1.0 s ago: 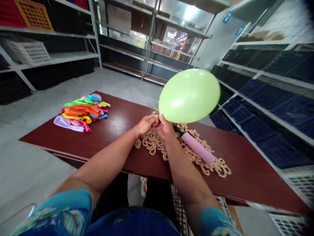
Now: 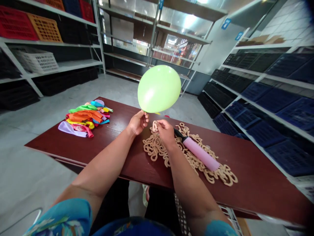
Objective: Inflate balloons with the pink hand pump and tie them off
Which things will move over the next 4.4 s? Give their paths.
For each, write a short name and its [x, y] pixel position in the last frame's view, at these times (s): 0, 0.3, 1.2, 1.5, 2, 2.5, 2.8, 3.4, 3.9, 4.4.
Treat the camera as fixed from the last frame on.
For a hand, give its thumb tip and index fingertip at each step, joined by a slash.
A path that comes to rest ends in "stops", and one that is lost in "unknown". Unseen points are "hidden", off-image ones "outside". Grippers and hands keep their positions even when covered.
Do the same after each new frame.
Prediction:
light green balloon: [159, 89] [159, 94] [166, 98] [161, 101] [173, 102] [158, 98] [150, 96] [179, 103] [155, 101] [161, 104]
beige tie band: [155, 126] [155, 124] [156, 124] [156, 124] [163, 123] [140, 117] [153, 125] [157, 125] [151, 124] [154, 123]
left hand: [144, 111]/[145, 114] [152, 115]/[152, 120] [155, 118]/[155, 122] [157, 120]/[156, 124] [154, 119]/[154, 124] unknown
right hand: [157, 121]/[156, 123] [157, 122]/[156, 123] [158, 123]/[157, 125] [160, 123]/[158, 124] [169, 114]/[168, 115] [150, 111]/[146, 107] [159, 120]/[157, 126] [155, 122]/[152, 120] [152, 124]/[151, 125] [155, 123]/[154, 122]

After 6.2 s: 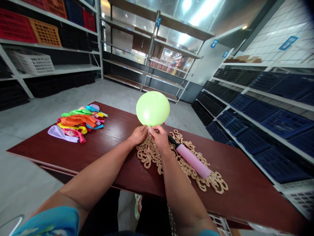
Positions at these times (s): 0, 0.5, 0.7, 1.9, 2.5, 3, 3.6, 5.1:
light green balloon: [153, 109] [151, 108] [146, 114] [156, 111] [146, 104] [146, 104] [146, 104] hidden
light blue balloon: [91, 109] [91, 109] [91, 109] [91, 109] [91, 109] [116, 117] [145, 126] [133, 122]
pink hand pump: [191, 159] [191, 159] [191, 159] [191, 159] [191, 159] [191, 159] [191, 159] [183, 151]
beige tie band: [149, 130] [152, 134] [155, 135] hidden hidden hidden hidden hidden
right hand: [150, 128]/[152, 130] [157, 126]/[158, 128] [159, 127]/[160, 128] [146, 133]/[147, 136] [146, 133]/[147, 137] [146, 133]/[146, 136] [152, 127]/[147, 129] [182, 146]/[186, 142]

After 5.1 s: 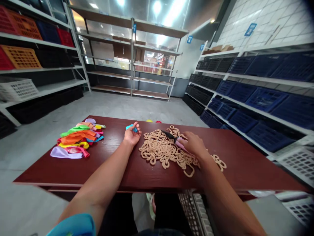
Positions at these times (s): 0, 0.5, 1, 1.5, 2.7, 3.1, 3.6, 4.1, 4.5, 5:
light blue balloon: [131, 127] [132, 128] [131, 128] [130, 127] [119, 115] [105, 78] [118, 89] [114, 85] [104, 81] [117, 94]
pink hand pump: [182, 143] [169, 144] [164, 143] [156, 137] [156, 130] [164, 125] [162, 127] stops
left hand: [136, 126]/[136, 122] [135, 126]/[136, 123] [137, 126]/[138, 122] [130, 122]/[134, 123] [128, 104]/[134, 114] [122, 76]/[127, 88] [136, 89]/[137, 100] [134, 87]/[135, 97] [127, 83]/[129, 93] [139, 97]/[140, 106]
right hand: [179, 139]/[182, 134] [175, 151]/[175, 141] [169, 149]/[169, 139] [160, 143]/[159, 133] [159, 139]/[163, 131] [162, 135]/[166, 129] stops

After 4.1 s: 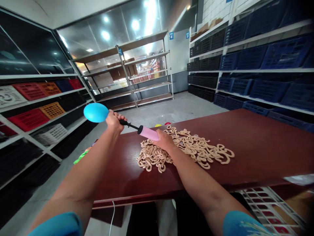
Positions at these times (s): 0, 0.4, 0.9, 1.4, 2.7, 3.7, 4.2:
light blue balloon: [96, 113] [89, 113] [100, 118] [82, 118] [101, 124] [99, 122] [57, 112]
left hand: [111, 109]/[114, 116] [104, 108]/[108, 115] [118, 114]/[121, 122] [102, 113]/[105, 120] [120, 120]/[125, 129] [121, 118]/[125, 126] [95, 110]/[97, 117]

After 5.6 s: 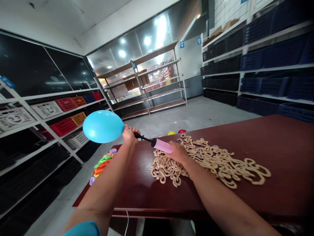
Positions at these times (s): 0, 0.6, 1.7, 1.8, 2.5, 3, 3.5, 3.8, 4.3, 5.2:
light blue balloon: [104, 127] [88, 123] [78, 117] [82, 118] [91, 123] [105, 124] [92, 124] [85, 122] [112, 129] [112, 130]
left hand: [127, 124]/[130, 130] [117, 121]/[118, 127] [111, 116]/[113, 124] [112, 116]/[115, 124] [121, 121]/[123, 128] [130, 124]/[134, 131] [120, 122]/[123, 129] [114, 121]/[117, 127] [136, 129]/[139, 135] [135, 129]/[139, 136]

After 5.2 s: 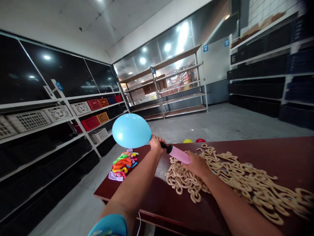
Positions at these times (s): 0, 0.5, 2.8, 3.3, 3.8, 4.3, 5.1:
light blue balloon: [132, 130] [108, 120] [177, 133] [182, 132] [179, 129] [148, 133] [166, 131]
pink hand pump: [179, 154] [177, 152] [188, 168] stops
beige tie band: hidden hidden hidden hidden hidden [176, 165] [172, 153]
left hand: [153, 132]/[156, 139] [133, 123]/[135, 129] [174, 159]/[174, 157] [171, 156]/[169, 156] [169, 153]/[166, 155] [157, 146]/[157, 148] [167, 150]/[168, 152]

